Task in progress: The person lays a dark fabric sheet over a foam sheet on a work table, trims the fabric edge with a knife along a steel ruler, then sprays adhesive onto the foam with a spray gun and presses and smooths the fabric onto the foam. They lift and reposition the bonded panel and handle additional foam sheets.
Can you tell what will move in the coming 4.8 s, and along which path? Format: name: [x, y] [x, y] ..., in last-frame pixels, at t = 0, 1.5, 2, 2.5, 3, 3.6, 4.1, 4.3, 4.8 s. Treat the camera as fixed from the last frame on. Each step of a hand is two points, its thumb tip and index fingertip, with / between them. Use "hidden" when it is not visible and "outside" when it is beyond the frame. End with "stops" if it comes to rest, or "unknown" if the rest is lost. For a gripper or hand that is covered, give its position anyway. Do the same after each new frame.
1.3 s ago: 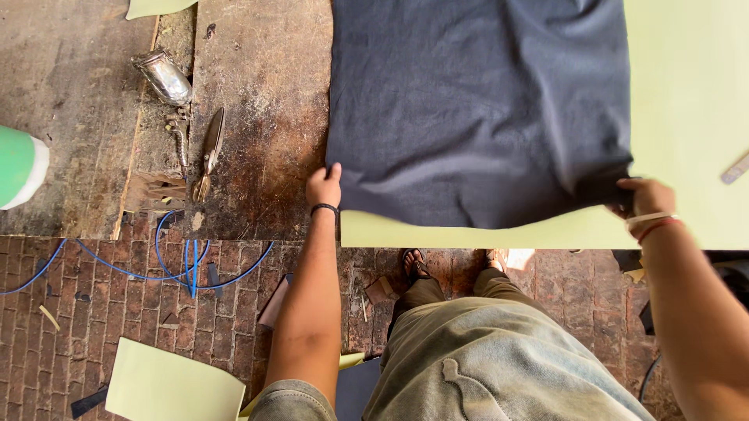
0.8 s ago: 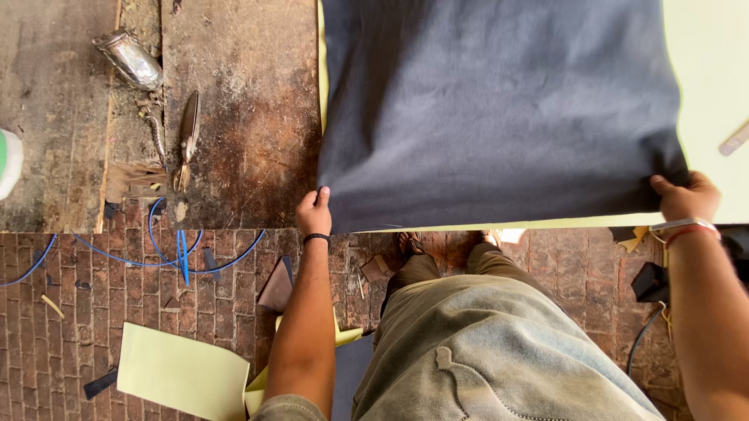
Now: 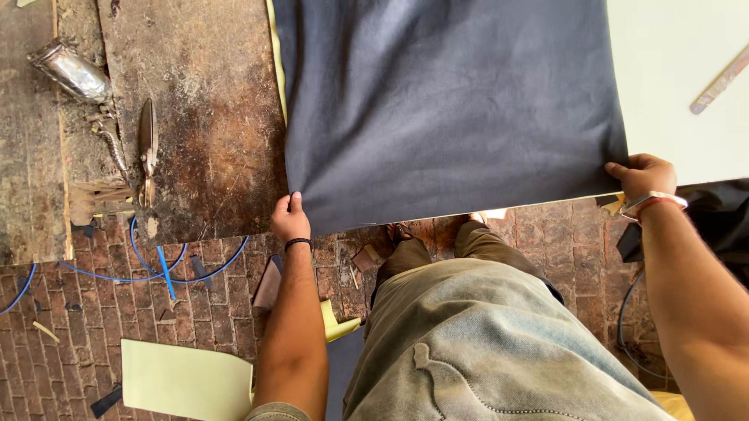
dark grey fabric sheet: [451, 82] [447, 55] [428, 19] [449, 15] [428, 33] [419, 22] [442, 8] outside outside
left hand: [297, 187]/[291, 191] [304, 198]/[294, 200] [305, 195]/[285, 188] [308, 50]/[299, 55] [317, 113]/[302, 109] [297, 195]/[290, 200] [357, 109]/[332, 76] [348, 66]/[323, 31] [341, 36]/outside
right hand: [606, 164]/[618, 163] [610, 160]/[625, 159] [513, 120]/[516, 92] [384, 117]/[391, 69] [354, 111]/[356, 70] [362, 116]/[356, 78] [395, 140]/[387, 123] [383, 67]/[376, 52] outside

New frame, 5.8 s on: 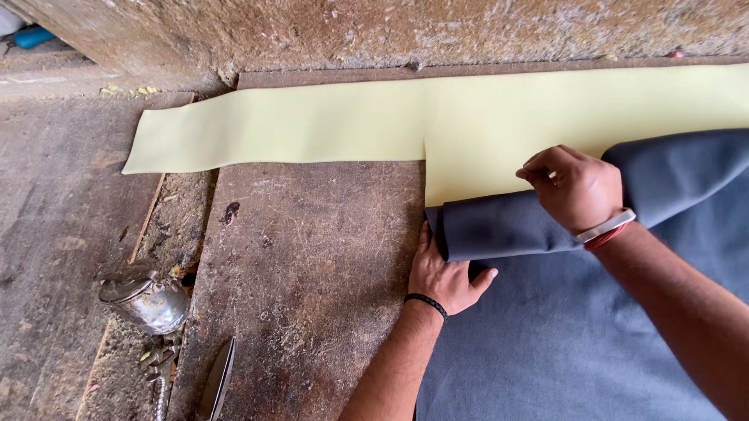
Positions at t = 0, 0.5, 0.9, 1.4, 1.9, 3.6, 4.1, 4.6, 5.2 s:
dark grey fabric sheet: [609, 298] [600, 299] [611, 304] [602, 266] [580, 251] outside outside outside [713, 394]
left hand: [494, 270]/[471, 218] [494, 267]/[478, 220] [494, 239]/[476, 197] [488, 212]/[471, 167] [478, 214]/[460, 170] unknown
right hand: [518, 175]/[527, 174] [554, 153]/[554, 158] [483, 241]/[489, 182] [500, 83]/[515, 68] [479, 81]/[488, 63] unknown

